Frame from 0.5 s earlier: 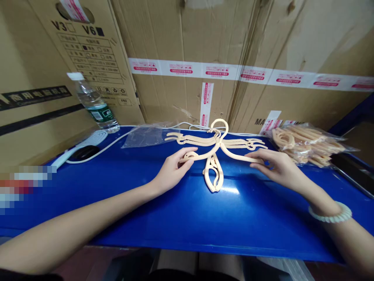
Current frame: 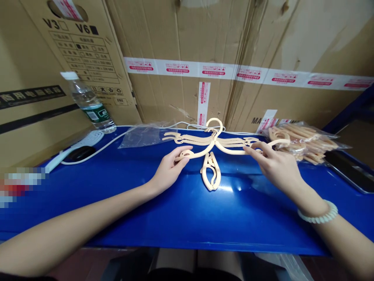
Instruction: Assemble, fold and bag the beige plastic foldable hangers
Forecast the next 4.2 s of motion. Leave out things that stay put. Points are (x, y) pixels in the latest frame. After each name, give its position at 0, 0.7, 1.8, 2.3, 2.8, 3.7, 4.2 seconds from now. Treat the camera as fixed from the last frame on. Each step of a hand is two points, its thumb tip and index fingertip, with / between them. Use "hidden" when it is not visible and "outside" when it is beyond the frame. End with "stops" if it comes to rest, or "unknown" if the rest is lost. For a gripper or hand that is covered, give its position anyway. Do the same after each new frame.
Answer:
beige foldable hanger: (214, 141) (218, 151) (212, 171) (213, 177) (237, 171) (228, 170) (228, 170)
left hand: (190, 156)/(193, 148) (191, 155)/(189, 141) (204, 174)/(207, 164) (208, 181)/(213, 165) (206, 193)/(218, 187) (205, 191)/(211, 186) (194, 163)/(196, 164)
right hand: (262, 154)/(246, 148) (254, 151)/(250, 144) (227, 186)/(216, 171) (229, 186)/(217, 175) (237, 171)/(234, 164) (231, 190)/(223, 165) (246, 160)/(243, 148)

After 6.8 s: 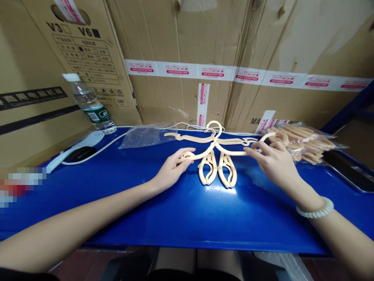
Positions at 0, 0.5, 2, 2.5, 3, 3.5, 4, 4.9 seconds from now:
beige foldable hanger: (208, 169) (208, 169) (208, 169) (208, 169) (208, 169) (209, 167) (206, 165) (201, 163)
beige foldable hanger: (227, 170) (227, 170) (227, 170) (227, 170) (227, 170) (227, 170) (223, 169) (219, 164)
beige foldable hanger: (215, 143) (213, 139) (214, 172) (214, 172) (217, 173) (250, 169) (240, 166) (236, 165)
left hand: (192, 160)/(196, 151) (192, 157)/(195, 148) (203, 171)/(201, 168) (207, 178)/(210, 167) (208, 188)/(216, 165) (206, 200)/(219, 177) (210, 218)/(225, 185) unknown
right hand: (257, 153)/(243, 150) (250, 151)/(245, 141) (229, 182)/(217, 168) (229, 185)/(216, 169) (232, 184)/(218, 169) (257, 186)/(242, 162) (241, 187)/(230, 161) (237, 183)/(230, 160)

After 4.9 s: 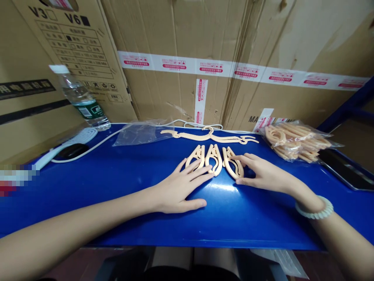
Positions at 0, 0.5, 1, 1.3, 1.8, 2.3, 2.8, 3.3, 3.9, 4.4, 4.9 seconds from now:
beige foldable hanger: (210, 137) (210, 137) (210, 137) (215, 138) (226, 130) (228, 121) (213, 136) (214, 139) (214, 139) (213, 136) (213, 178)
right hand: (234, 181)/(228, 158) (233, 173)/(229, 154) (237, 153)/(236, 139) (242, 150)/(239, 144) (252, 146)/(255, 147) (258, 146)/(255, 142) (250, 156)/(237, 149) (258, 150)/(244, 146) (261, 151)/(250, 146) (244, 152)/(239, 145) (231, 163)/(237, 158)

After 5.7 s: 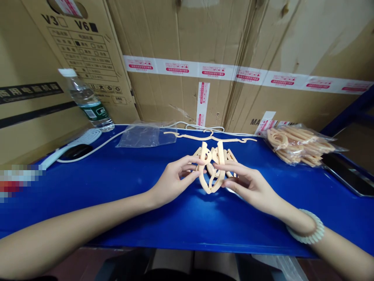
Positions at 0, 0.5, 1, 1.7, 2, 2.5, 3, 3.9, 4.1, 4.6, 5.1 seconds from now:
beige foldable hanger: (212, 169) (214, 170) (221, 164) (252, 168) stops
beige foldable hanger: (211, 137) (211, 137) (211, 137) (211, 137) (211, 137) (211, 137) (212, 138) (222, 131) (213, 141) (209, 140) (212, 142)
left hand: (202, 172)/(204, 165) (202, 186)/(213, 166) (199, 187)/(214, 163) (196, 180)/(210, 166) (192, 170)/(203, 160) (188, 161)/(195, 156) (188, 162)/(195, 157) (185, 150)/(181, 131) (192, 161)/(195, 150) (188, 158)/(191, 149) (190, 157)/(192, 148)
right hand: (223, 182)/(213, 167) (227, 182)/(214, 169) (233, 178)/(221, 160) (260, 184)/(248, 163) (257, 180)/(251, 163) (245, 145)/(239, 142) (239, 143)/(235, 143) (254, 150)/(249, 148) (248, 158)/(241, 154) (255, 155)/(244, 149) (242, 154)/(238, 144)

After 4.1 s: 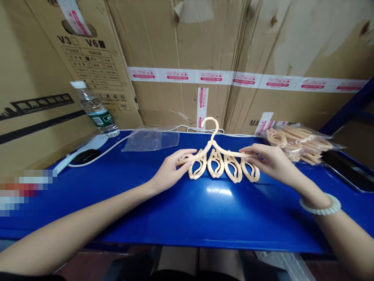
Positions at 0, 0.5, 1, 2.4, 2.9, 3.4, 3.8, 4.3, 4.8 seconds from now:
beige foldable hanger: (198, 165) (198, 165) (198, 165) (198, 165) (198, 165) (198, 165) (198, 168) (200, 169) (191, 154)
beige foldable hanger: (216, 165) (216, 165) (216, 165) (216, 165) (216, 165) (216, 165) (216, 165) (216, 166) (207, 152)
beige foldable hanger: (233, 168) (233, 168) (233, 168) (233, 168) (233, 168) (233, 168) (233, 168) (235, 170) (221, 157)
beige foldable hanger: (250, 168) (250, 168) (250, 168) (250, 168) (250, 168) (250, 168) (250, 168) (250, 169) (236, 155)
beige foldable hanger: (212, 142) (208, 141) (210, 143) (207, 178) (264, 152) (273, 167) (268, 172) (270, 175) (254, 160)
left hand: (193, 162)/(196, 151) (190, 159)/(192, 151) (191, 158)/(193, 150) (205, 173)/(204, 166) (200, 168)/(202, 163) (198, 166)/(201, 162) (198, 173)/(205, 168) (220, 198)/(223, 175) (214, 178)/(213, 156)
right hand: (247, 157)/(240, 153) (253, 155)/(242, 149) (241, 154)/(236, 144) (220, 184)/(210, 179) (260, 150)/(252, 139) (268, 174)/(257, 155) (257, 174)/(255, 156) (245, 189)/(242, 165) (224, 173)/(222, 155)

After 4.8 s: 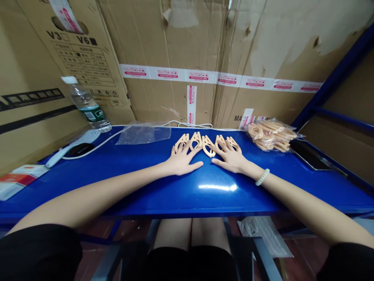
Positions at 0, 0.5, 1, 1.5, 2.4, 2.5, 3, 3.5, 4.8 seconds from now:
beige foldable hanger: (182, 144) (177, 135) stops
beige foldable hanger: (196, 142) (190, 133) stops
beige foldable hanger: (208, 146) (202, 137) stops
beige foldable hanger: (221, 144) (215, 137) stops
beige foldable hanger: (233, 145) (226, 138) (222, 136) (222, 136) (222, 136) (222, 136) (222, 136) (227, 138) (206, 167)
clear plastic bag: (144, 134) (144, 134) (137, 132) (202, 163) (203, 165) (202, 165) (204, 164) (206, 164) (199, 164)
left hand: (202, 164)/(201, 146) (184, 143)/(188, 133) (155, 131)/(158, 129) (190, 188)/(198, 184) (184, 148)/(181, 143) (182, 147)/(182, 140) (183, 149)/(188, 146) (195, 181)/(202, 183) (201, 229)/(219, 192)
right hand: (210, 160)/(209, 145) (205, 148)/(206, 135) (215, 141)/(213, 142) (221, 134)/(221, 139) (213, 143)/(216, 146) (213, 142)/(218, 145) (230, 138)/(229, 141) (234, 140)/(225, 135) (222, 184)/(215, 179)

